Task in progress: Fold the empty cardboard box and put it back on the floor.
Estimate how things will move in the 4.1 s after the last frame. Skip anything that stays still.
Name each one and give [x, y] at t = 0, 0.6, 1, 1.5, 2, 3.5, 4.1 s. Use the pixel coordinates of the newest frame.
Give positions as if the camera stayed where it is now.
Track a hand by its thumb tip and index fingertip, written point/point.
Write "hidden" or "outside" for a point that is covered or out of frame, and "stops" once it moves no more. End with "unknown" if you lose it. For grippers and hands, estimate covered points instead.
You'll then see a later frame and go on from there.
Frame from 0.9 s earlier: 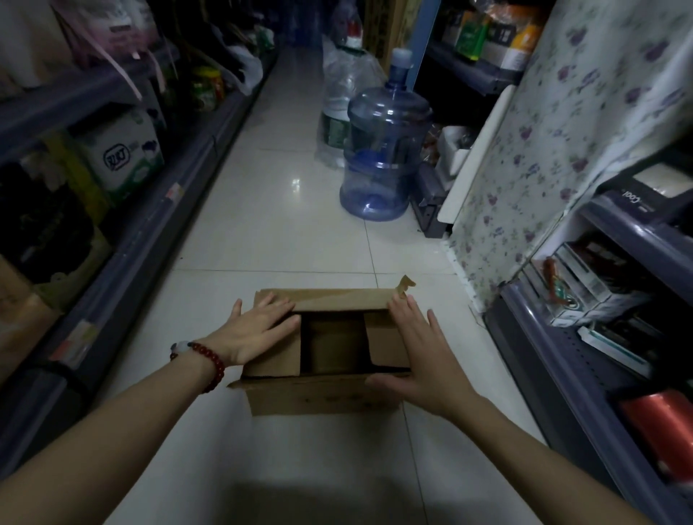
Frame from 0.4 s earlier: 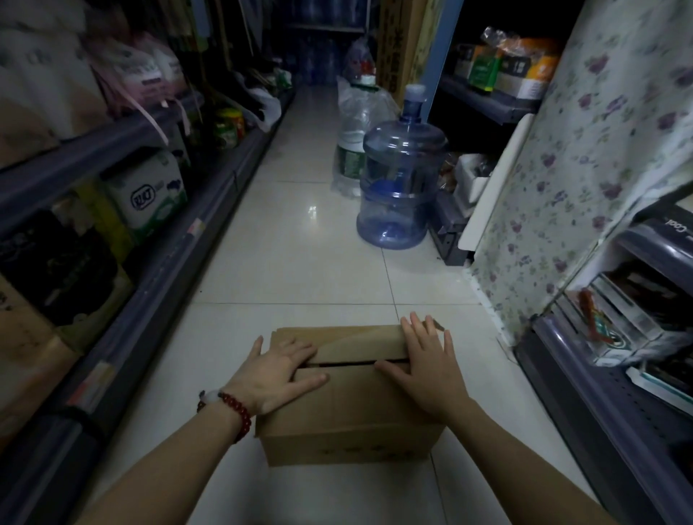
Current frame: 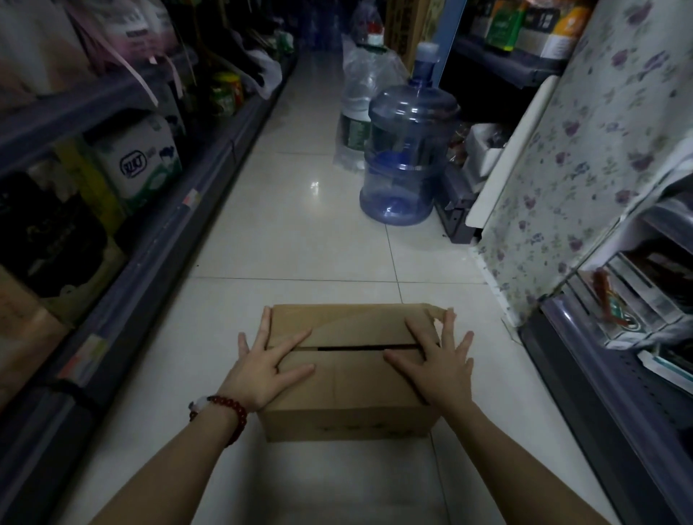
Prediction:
brown cardboard box: [351, 369] [367, 206] hidden hidden outside [298, 79] [298, 139]
left hand: [313, 366]/[309, 328] [276, 187]/[255, 152] unknown
right hand: [387, 352]/[409, 316] [460, 198]/[478, 167] unknown

